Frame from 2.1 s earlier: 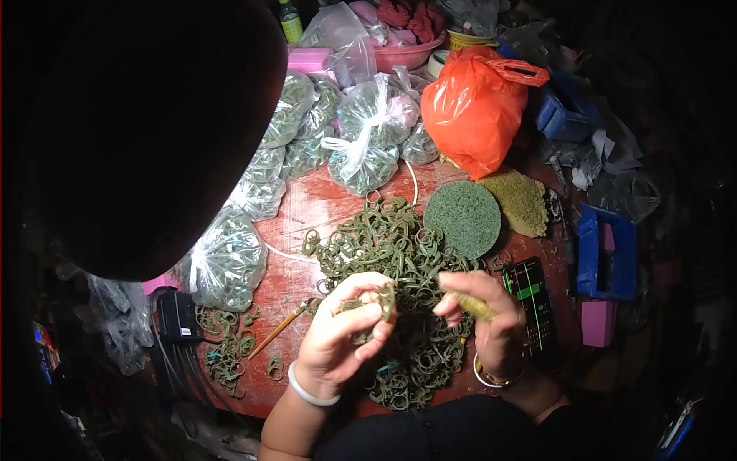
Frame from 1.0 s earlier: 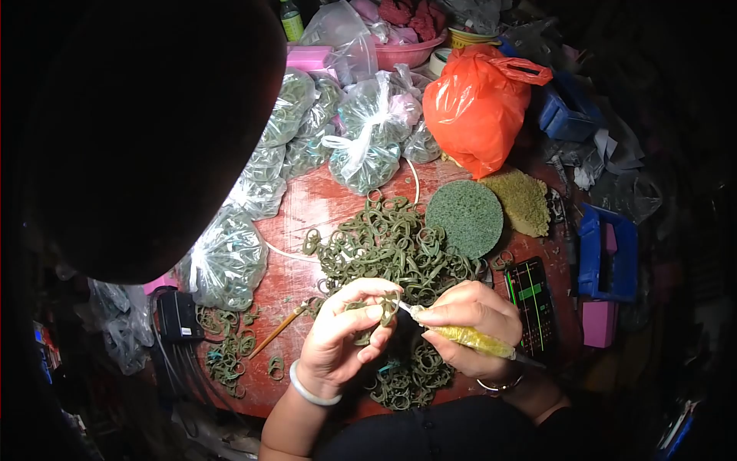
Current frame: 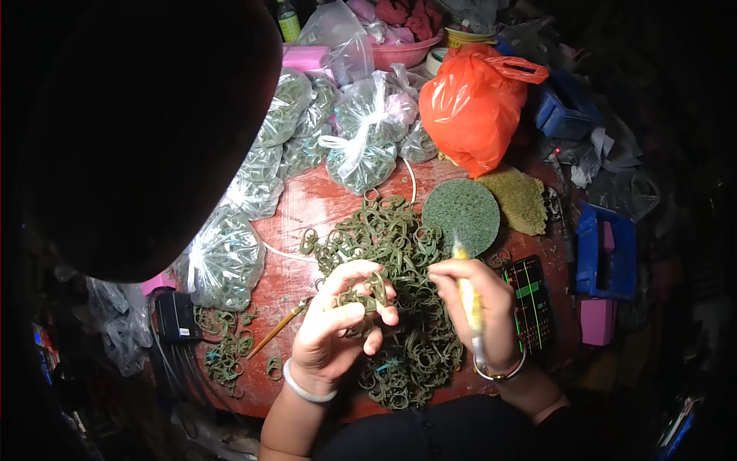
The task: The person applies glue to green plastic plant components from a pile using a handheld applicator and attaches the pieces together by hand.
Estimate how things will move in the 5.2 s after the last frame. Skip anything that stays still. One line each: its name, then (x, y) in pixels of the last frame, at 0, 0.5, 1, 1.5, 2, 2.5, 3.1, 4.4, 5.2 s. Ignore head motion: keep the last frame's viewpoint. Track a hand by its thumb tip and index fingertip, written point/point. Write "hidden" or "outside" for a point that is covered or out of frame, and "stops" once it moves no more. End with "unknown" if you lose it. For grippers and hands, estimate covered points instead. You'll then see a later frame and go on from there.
yellow-handled applicator tool: (470, 302) (470, 312) (470, 316) (483, 327) (461, 338) (473, 343) (432, 311) (471, 328) (463, 341)
handful of green plastic rings: (355, 313) (358, 314) (373, 329) (364, 319) (368, 323) (363, 319) (346, 318) (361, 318) (365, 321)
green plastic ring: hidden (412, 314) (417, 317) (397, 301) (400, 301) (396, 299) hidden hidden hidden
left hand: (357, 304)/(376, 267) (368, 304)/(376, 288) (410, 336)/(405, 316) (400, 321)/(401, 285) (403, 320)/(397, 283) (398, 319)/(395, 288) (357, 309)/(355, 295) (397, 317)/(398, 286) (401, 321)/(397, 294)
right hand: (437, 291)/(443, 268) (423, 312)/(432, 297) (431, 317)/(435, 304) (444, 332)/(442, 297) (418, 333)/(429, 311) (422, 330)/(429, 310) (413, 302)/(406, 286) (424, 327)/(435, 299) (415, 336)/(421, 317)

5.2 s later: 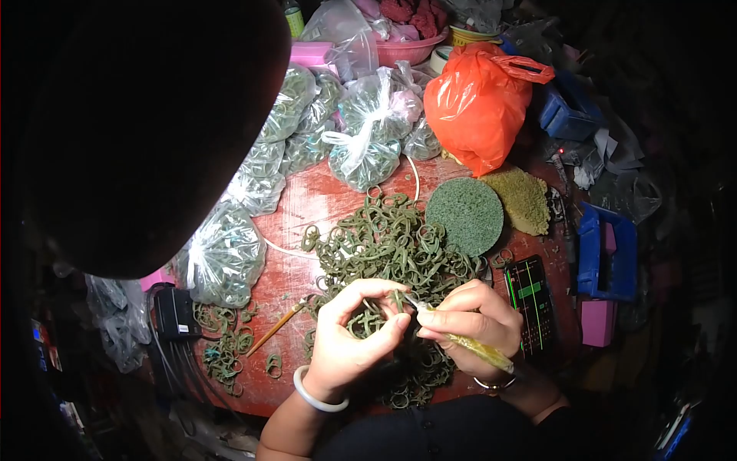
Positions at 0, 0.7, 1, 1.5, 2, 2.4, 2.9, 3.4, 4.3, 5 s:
yellow-handled applicator tool: (466, 341) (463, 353) (463, 355) (472, 340) (509, 317) (449, 308) (473, 307) (489, 323) (442, 302) (452, 327)
handful of green plastic rings: (367, 319) (366, 319) (368, 317) (368, 319) (358, 318) (361, 314) (379, 321) (363, 310) (362, 325) (390, 329)
green plastic ring: (397, 300) (397, 300) (400, 302) (399, 309) (373, 297) hidden hidden hidden hidden hidden
green plastic ring: hidden hidden hidden hidden hidden hidden (419, 308) (396, 294) hidden hidden
left hand: (404, 320)/(400, 292) (402, 319)/(398, 290) (400, 319)/(395, 293) (402, 325)/(401, 301) (378, 322)/(387, 282) (379, 310)/(379, 290) (420, 326)/(414, 287) (402, 314)/(397, 278) (352, 295)/(362, 295) (424, 341)/(417, 308)
right hand: (418, 335)/(425, 317) (415, 341)/(421, 325) (420, 333)/(422, 320) (422, 324)/(430, 307) (457, 292)/(466, 273) (440, 291)/(433, 277) (435, 309)/(438, 296) (470, 326)/(445, 289) (424, 287)/(430, 277) (434, 329)/(420, 307)

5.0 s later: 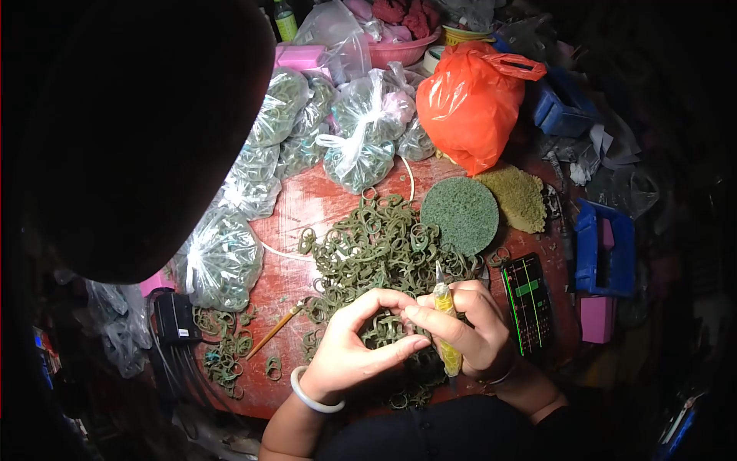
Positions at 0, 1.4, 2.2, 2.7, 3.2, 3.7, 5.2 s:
yellow-handled applicator tool: (447, 326) (490, 321) (483, 312) (442, 291) (443, 292) (439, 293) (479, 317)
handful of green plastic rings: (385, 330) (269, 291) (223, 330) stops
left hand: (420, 341)/(413, 308) (291, 284)/(279, 259) (353, 331)/(323, 299) (386, 281)/(376, 283) (391, 290)/(378, 294) (396, 295)/(385, 293) (399, 320)/(394, 282)
right hand: (430, 329)/(414, 307) (439, 302)/(452, 283) (440, 300)/(443, 281) (422, 281)/(427, 257) (429, 274)/(430, 262) (424, 280)/(424, 256) (458, 323)/(441, 289)

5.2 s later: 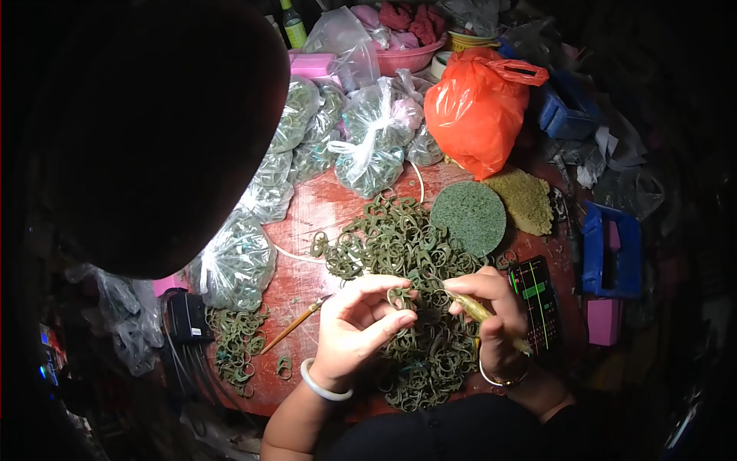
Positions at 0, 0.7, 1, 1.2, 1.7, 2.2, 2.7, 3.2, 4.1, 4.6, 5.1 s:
yellow-handled applicator tool: (484, 316) (474, 306) (445, 318) (461, 309) (469, 314) (457, 316) (493, 310) (475, 298) (465, 327) (448, 308) (475, 302)
green plastic ring: (401, 298) (348, 286) (354, 299) (360, 301) (367, 301) (374, 305) hidden hidden hidden hidden hidden
green plastic ring: hidden hidden (409, 291) (412, 288) (415, 288) (404, 293) (382, 293) hidden hidden hidden hidden
green plastic ring: hidden hidden hidden hidden hidden hidden hidden (426, 282) (401, 288) hidden hidden
left hand: (407, 320)/(403, 283) (366, 285)/(363, 277) (382, 288)/(375, 296) (391, 294)/(382, 286) (406, 307)/(396, 269) (413, 315)/(412, 281) (388, 302)/(384, 279) (400, 298)/(396, 282) (397, 305)/(402, 278) (392, 301)/(389, 293) (415, 319)/(414, 277)
right hand: (463, 322)/(447, 290) (443, 289)/(444, 271) (425, 302)/(428, 289) (433, 295)/(442, 276) (436, 300)/(447, 287) (428, 310)/(431, 285) (445, 292)/(450, 274) (443, 285)/(448, 274) (422, 321)/(433, 292) (440, 285)/(432, 274) (433, 301)/(439, 286)

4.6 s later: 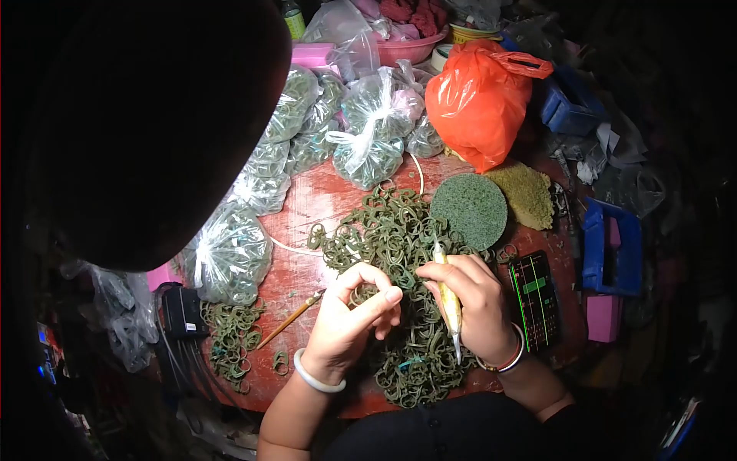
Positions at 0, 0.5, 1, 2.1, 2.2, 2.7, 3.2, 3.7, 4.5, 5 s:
yellow-handled applicator tool: (449, 302) (477, 297) (477, 310) (471, 298) (473, 297) (490, 293) (467, 323) (474, 320) (445, 291) (449, 297)
green plastic ring: hidden (419, 295) (403, 289) hidden hidden hidden hidden hidden hidden hidden
left hand: (393, 295)/(388, 287) (415, 314)/(415, 270) (410, 305)/(403, 276) (403, 297)/(398, 270) (411, 305)/(406, 273) (418, 313)/(416, 281) (405, 305)/(408, 279) (402, 308)/(407, 277) (381, 289)/(381, 269) (396, 288)/(388, 275)
right hand: (441, 279)/(433, 267) (435, 296)/(441, 279) (484, 330)/(455, 273) (435, 288)/(439, 274) (435, 291)/(436, 277) (467, 280)/(451, 265) (423, 318)/(432, 291) (430, 315)/(435, 293) (432, 282)/(426, 267) (437, 285)/(434, 275)

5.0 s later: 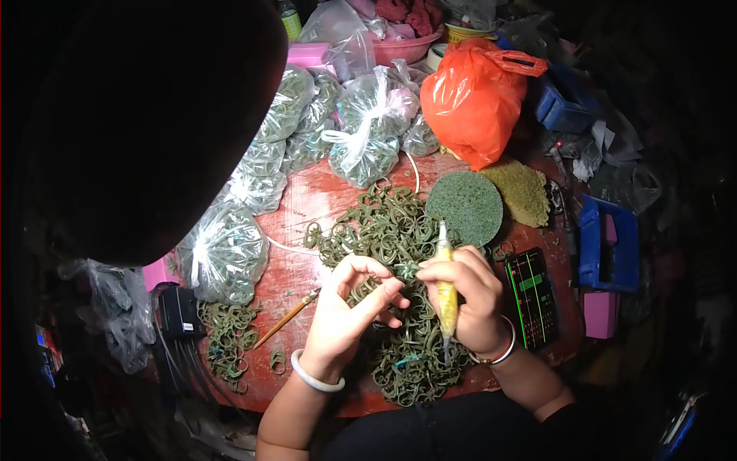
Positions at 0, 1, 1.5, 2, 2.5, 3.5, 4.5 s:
yellow-handled applicator tool: (446, 294) (482, 301) (496, 283) (434, 292) (435, 292) (468, 298) (440, 298)
green plastic ring: (408, 271) (399, 288) (373, 283) hidden hidden hidden hidden
left hand: (392, 285)/(384, 272) (402, 304)/(403, 278) (378, 299)/(382, 260) (386, 281)/(383, 260) (394, 285)/(390, 266) (390, 290)/(394, 284) (400, 307)/(402, 276)
right hand: (433, 282)/(430, 271) (461, 308)/(441, 259) (462, 265)/(450, 248) (419, 292)/(418, 271) (426, 284)/(422, 270) (433, 294)/(441, 281) (431, 291)/(428, 276)

